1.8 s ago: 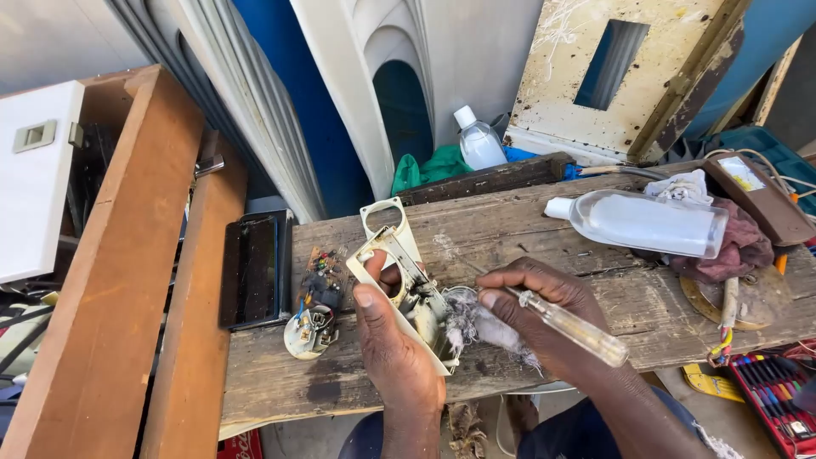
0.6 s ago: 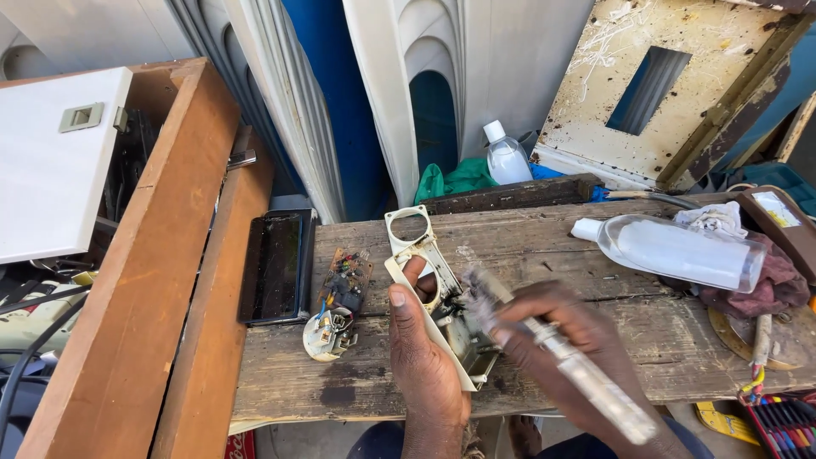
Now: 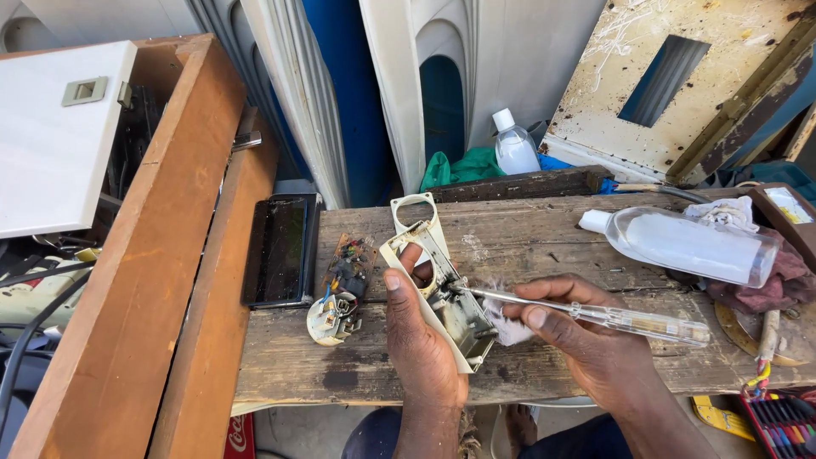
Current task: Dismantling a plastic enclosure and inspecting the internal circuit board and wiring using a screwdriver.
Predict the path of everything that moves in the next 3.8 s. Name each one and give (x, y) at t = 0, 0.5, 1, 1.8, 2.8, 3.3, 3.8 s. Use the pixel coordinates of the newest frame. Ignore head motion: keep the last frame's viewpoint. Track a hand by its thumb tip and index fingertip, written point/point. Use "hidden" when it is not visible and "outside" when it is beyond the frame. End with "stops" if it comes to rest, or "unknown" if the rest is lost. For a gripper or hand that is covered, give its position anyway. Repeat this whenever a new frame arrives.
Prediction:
cream plastic enclosure body: (441, 300) (443, 299) (448, 294) (430, 294) (440, 296) (468, 296) (429, 297)
clear-handled screwdriver: (593, 314) (640, 307) (603, 333) (594, 362) (593, 359) stops
frayed pale lilac rag: (507, 319) (497, 325) (502, 326) (479, 315) (479, 320) (490, 336) (482, 323)
left hand: (389, 280)/(419, 245) (417, 275)/(427, 244) (414, 278)/(432, 242) (382, 284)/(408, 244) (398, 286)/(421, 247) (448, 284)/(462, 250) (387, 293)/(409, 249)
right hand: (531, 313)/(521, 293) (592, 297)/(547, 271) (526, 311)/(506, 301) (496, 332)/(486, 314) (499, 322)/(487, 305) (503, 322)/(496, 306) (508, 326)/(491, 314)

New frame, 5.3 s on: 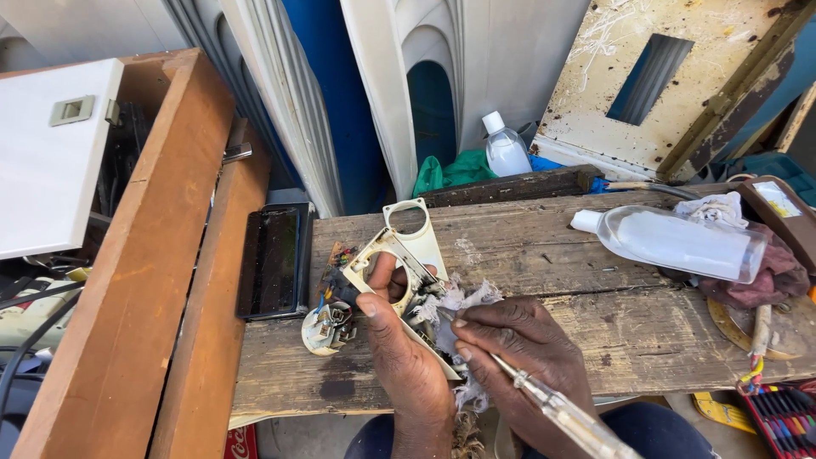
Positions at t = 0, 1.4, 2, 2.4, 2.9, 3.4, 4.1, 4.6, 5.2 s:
cream plastic enclosure body: (411, 301) (436, 301) (455, 304) (456, 306) (426, 300) (430, 303) (433, 306) (439, 305) (431, 306)
clear-handled screwdriver: (546, 399) (591, 375) (581, 383) (573, 360) (535, 400) (592, 338) (593, 331) (567, 348) (560, 343)
frayed pale lilac rag: (453, 325) (474, 333) (478, 335) (478, 350) (466, 311) (481, 342) (496, 346) (484, 349) (480, 353)
left hand: (363, 308)/(391, 257) (409, 310)/(418, 252) (429, 287)/(444, 250) (436, 286)/(449, 254) (390, 294)/(407, 255) (391, 290)/(407, 250) (393, 287)/(424, 250) (401, 286)/(427, 253) (391, 288)/(422, 255)
right hand: (461, 344)/(455, 326) (501, 330)/(495, 314) (484, 335)/(481, 315) (486, 335)/(470, 319) (480, 332)/(484, 309) (511, 316)/(496, 301) (508, 314)/(494, 308) (473, 323)/(472, 314) (474, 330)/(465, 320)

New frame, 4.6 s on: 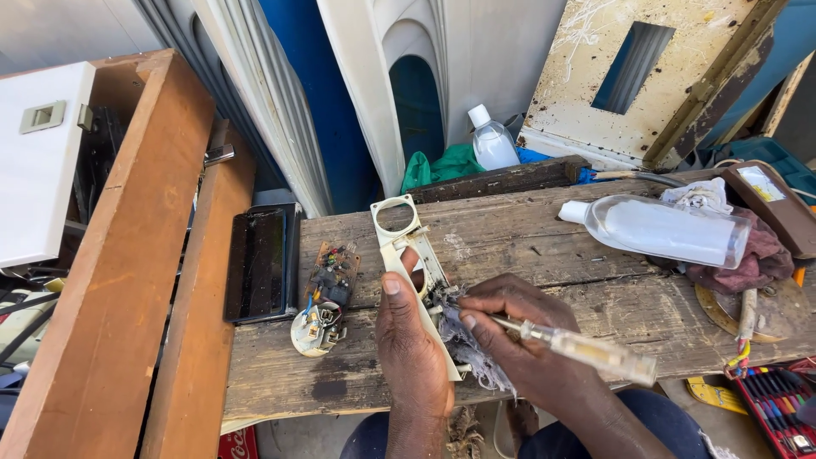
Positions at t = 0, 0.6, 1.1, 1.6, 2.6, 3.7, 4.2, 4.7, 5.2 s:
cream plastic enclosure body: (427, 301) (419, 303) (414, 301) (424, 302) (439, 299) (439, 303) (458, 306) (456, 305) (467, 311)
clear-handled screwdriver: (555, 339) (549, 334) (611, 330) (561, 338) (598, 337) (581, 327) (582, 306) (599, 296) (581, 303)
frayed pale lilac rag: (472, 344) (470, 348) (478, 339) (469, 339) (480, 344) (477, 350) (489, 357) (491, 352) (493, 360)
left hand: (388, 284)/(414, 249) (377, 286)/(409, 252) (367, 289)/(405, 249) (382, 284)/(413, 248) (405, 285)/(427, 253) (406, 284)/(430, 252) (439, 282)/(469, 283) (438, 282)/(447, 314) (450, 283)/(467, 308)
right hand: (461, 318)/(460, 309) (463, 325)/(454, 315) (518, 307)/(509, 299) (471, 312)/(465, 302) (498, 314)/(491, 304) (492, 314)/(480, 313) (503, 299)/(494, 292) (525, 289)/(511, 285) (503, 301)/(487, 301)

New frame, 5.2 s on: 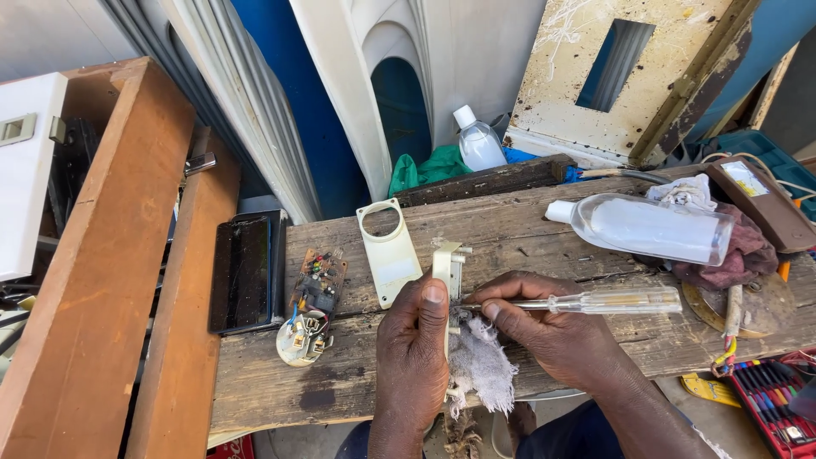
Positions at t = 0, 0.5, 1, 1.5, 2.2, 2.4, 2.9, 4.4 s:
clear-handled screwdriver: (567, 303) (568, 274) (567, 289) (578, 297) (599, 303) (601, 303) (588, 298) (662, 343)
frayed pale lilac rag: (481, 363) (488, 364) (486, 361) (489, 363) (502, 356) (514, 349) (517, 353) (505, 302)
left hand: (433, 288)/(453, 312) (441, 294)/(462, 320) (428, 293)/(456, 270) (431, 296)/(464, 283) (441, 292)/(468, 321) (442, 300)/(472, 333) (404, 286)/(442, 262) (376, 284)/(466, 276)
right hand: (490, 303)/(474, 303) (498, 298)/(483, 308) (493, 306)/(481, 303) (501, 310)/(485, 303) (506, 306)/(487, 298) (510, 300)/(496, 297) (506, 306)/(490, 299) (590, 284)/(547, 287)

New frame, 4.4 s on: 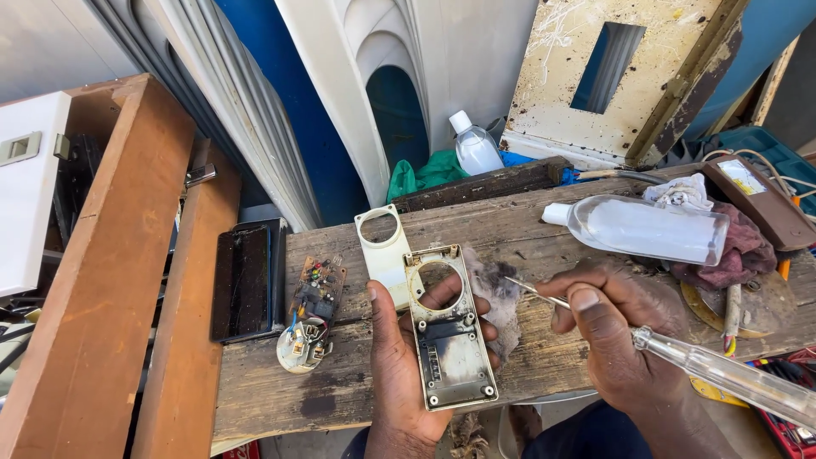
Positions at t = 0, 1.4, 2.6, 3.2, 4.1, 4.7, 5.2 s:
cream plastic enclosure body: (449, 329) (473, 332) (470, 329) (455, 328) (451, 329) (460, 329) (442, 328)
clear-handled screwdriver: (657, 344) (581, 362) (618, 318) (580, 278) (672, 272) (565, 328) (624, 324)
left hand: (373, 290)/(463, 281) (428, 299)/(452, 268) (449, 296)/(461, 269) (416, 292)/(435, 270) (410, 292)/(435, 270) (423, 292)/(443, 268) (389, 292)/(433, 267)
right hand: (584, 287)/(543, 291) (513, 296)/(523, 287) (532, 277)/(540, 262) (516, 279)/(514, 285) (588, 262)/(582, 249) (502, 294)/(497, 284) (563, 256)/(557, 247)

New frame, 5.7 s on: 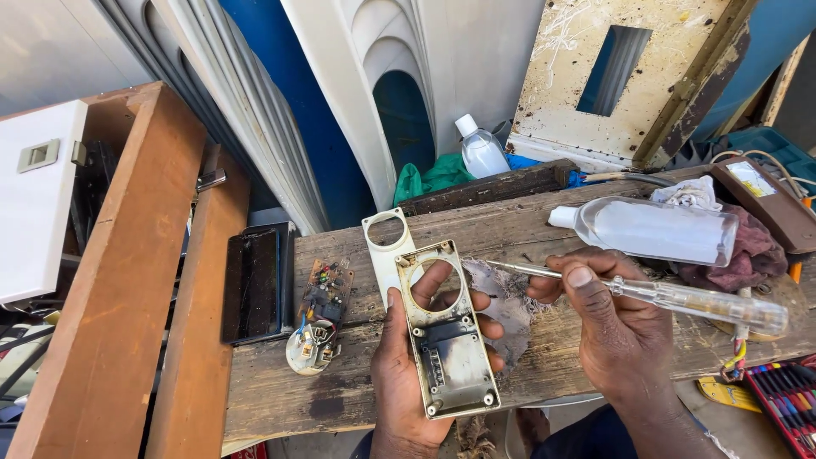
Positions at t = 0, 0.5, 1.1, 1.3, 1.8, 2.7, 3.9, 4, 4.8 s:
cream plastic enclosure body: (446, 330) (444, 337) (431, 341) (417, 347) (358, 330) (449, 314) (502, 272) stops
clear-handled screwdriver: (637, 291) (657, 308) (622, 307) (621, 344) (589, 269) (490, 310) (572, 275) (548, 299) (531, 279)
circuit board with wired round socket: (320, 316) (320, 316) (320, 316) (320, 316) (320, 316) (320, 316) (324, 298) (357, 287) (425, 280)
left hand: (393, 297)/(449, 263) (377, 301)/(451, 267) (361, 315)/(440, 276) (349, 326)/(430, 291) (299, 347)/(359, 267) (394, 304)/(420, 263) (345, 304)/(287, 286) (357, 301)/(325, 274) (439, 314)/(395, 259)
right hand: (578, 275)/(560, 271) (617, 286)/(590, 301) (581, 314)/(569, 354) (561, 348)/(544, 376) (533, 288)/(526, 294) (465, 388)/(469, 273) (533, 292)/(533, 270) (510, 315)/(504, 287) (491, 320)/(487, 282)

